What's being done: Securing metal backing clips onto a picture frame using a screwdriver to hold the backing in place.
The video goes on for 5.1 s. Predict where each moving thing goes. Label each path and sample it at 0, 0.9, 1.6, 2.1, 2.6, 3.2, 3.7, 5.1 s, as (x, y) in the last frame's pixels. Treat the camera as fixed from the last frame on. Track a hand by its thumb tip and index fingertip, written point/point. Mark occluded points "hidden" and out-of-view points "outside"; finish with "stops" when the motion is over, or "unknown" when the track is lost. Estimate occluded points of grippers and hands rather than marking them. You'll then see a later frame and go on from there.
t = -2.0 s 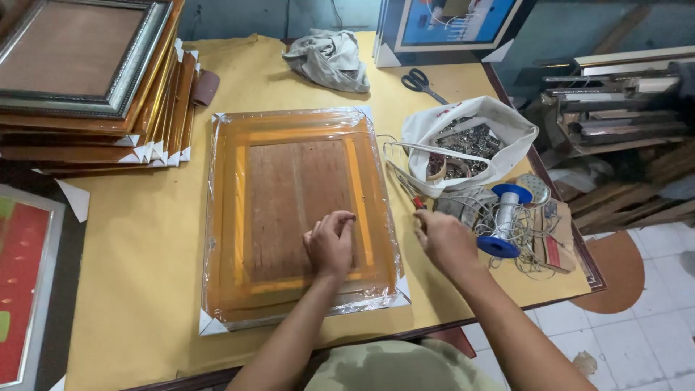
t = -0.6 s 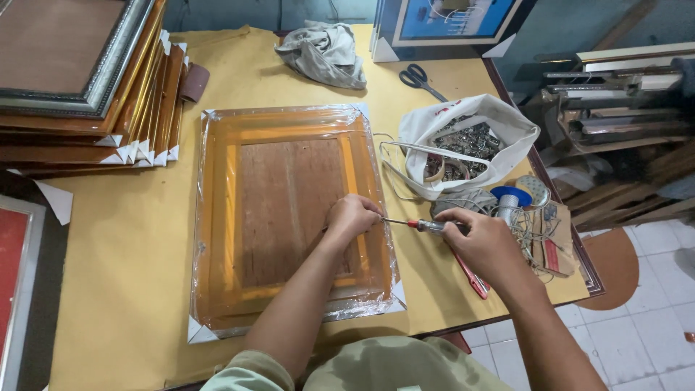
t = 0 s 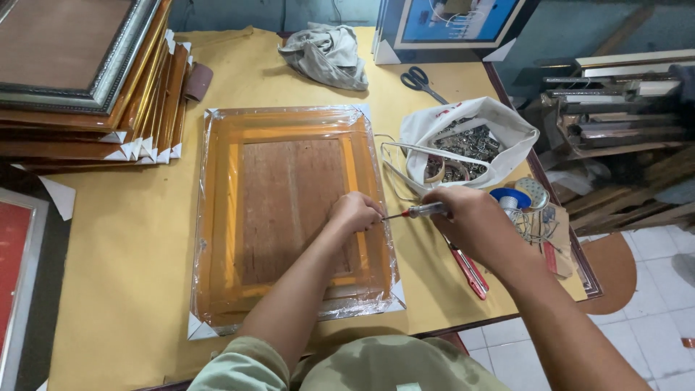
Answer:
screwdriver with clear and red handle: (419, 211) (409, 201) (408, 209) (406, 214) stops
left hand: (378, 219)/(383, 213) (377, 222)/(382, 217) (381, 225)/(385, 219) (373, 228)/(380, 222) (382, 232)/(376, 226) stops
right hand: (434, 217)/(423, 200) (423, 198)/(409, 190) (420, 206)/(402, 197) (418, 212)/(405, 210) (423, 210)/(412, 211) (403, 202)/(415, 206) (415, 206)/(408, 207) (409, 199)/(426, 211)

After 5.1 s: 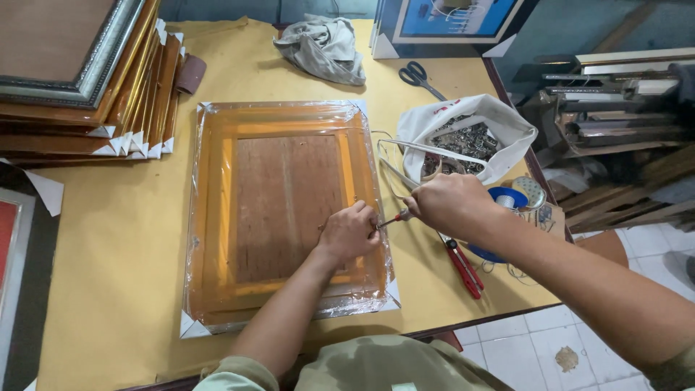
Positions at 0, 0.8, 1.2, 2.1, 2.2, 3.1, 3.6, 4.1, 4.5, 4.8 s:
right hand: (407, 199)/(424, 211) (407, 206)/(417, 199) (410, 208)/(404, 214) (399, 194)/(415, 201) (398, 198)/(424, 199) (428, 208)/(405, 212) (397, 198)/(420, 199) (399, 201)/(411, 209) (421, 212)/(403, 221) (406, 200)/(418, 209)

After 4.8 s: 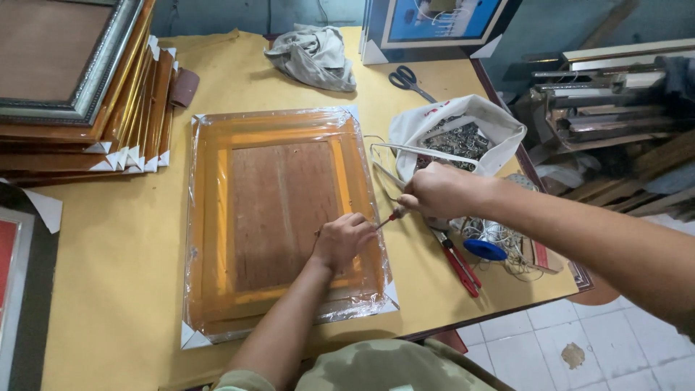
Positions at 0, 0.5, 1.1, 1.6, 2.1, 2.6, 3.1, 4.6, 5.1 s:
right hand: (400, 201)/(412, 210) (401, 206)/(388, 208) (413, 214)/(394, 221) (419, 214)/(397, 198) (400, 197)/(412, 206) (406, 209)/(404, 220) (431, 203)/(409, 210) (408, 221)/(400, 227) (426, 226)/(400, 202)

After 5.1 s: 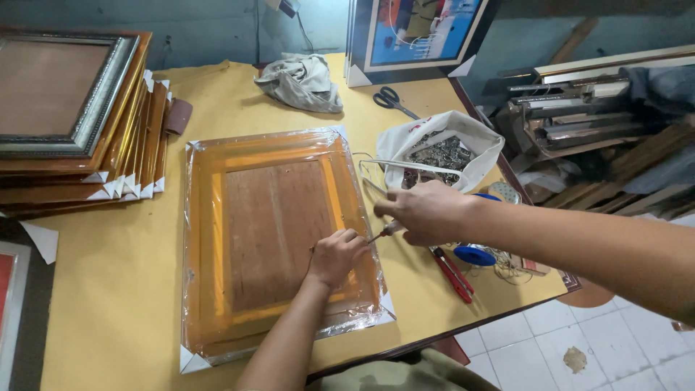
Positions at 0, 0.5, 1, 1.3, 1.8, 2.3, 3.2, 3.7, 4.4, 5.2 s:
screwdriver with clear and red handle: (391, 228) (387, 229) (381, 234) (376, 236) (383, 228) (381, 232) (386, 227) (381, 230) (387, 229) (393, 225)
right hand: (411, 236)/(385, 215) (387, 219)/(408, 229) (388, 227)/(377, 224) (372, 227)/(398, 213) (394, 221)/(392, 218) (399, 225)/(396, 235) (387, 212)/(402, 221) (383, 224)/(390, 229) (390, 215)/(399, 225) (401, 225)/(397, 209)

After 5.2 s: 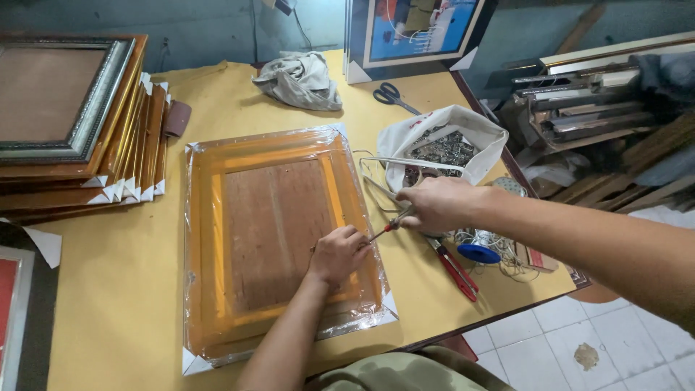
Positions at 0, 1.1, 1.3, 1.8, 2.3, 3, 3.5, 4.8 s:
screwdriver with clear and red handle: (395, 223) (384, 227) (386, 224) (385, 224) (380, 231) stops
right hand: (403, 223)/(399, 206) (387, 219)/(389, 221) (387, 207)/(391, 220) (388, 214)/(393, 217) (398, 228)/(390, 234) (386, 218)/(378, 223) (398, 225)/(389, 232) (405, 220)/(391, 228)

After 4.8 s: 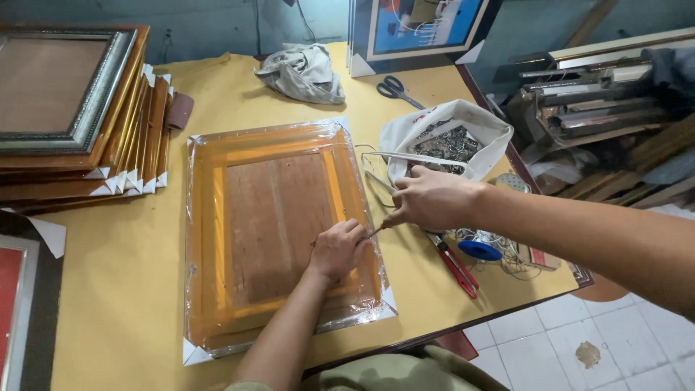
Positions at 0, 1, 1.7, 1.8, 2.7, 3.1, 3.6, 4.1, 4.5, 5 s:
screwdriver with clear and red handle: (381, 227) (387, 221) (377, 226) (376, 226) (391, 214) (383, 219) (378, 226) (391, 222) (383, 221) (380, 226)
right hand: (407, 215)/(393, 224) (384, 213)/(386, 220) (376, 219)/(367, 215) (376, 219)/(369, 209) (404, 216)/(388, 198) (388, 217)/(381, 220) (398, 218)/(390, 223) (397, 220)/(392, 210) (396, 219)/(384, 224) (402, 223)/(387, 223)

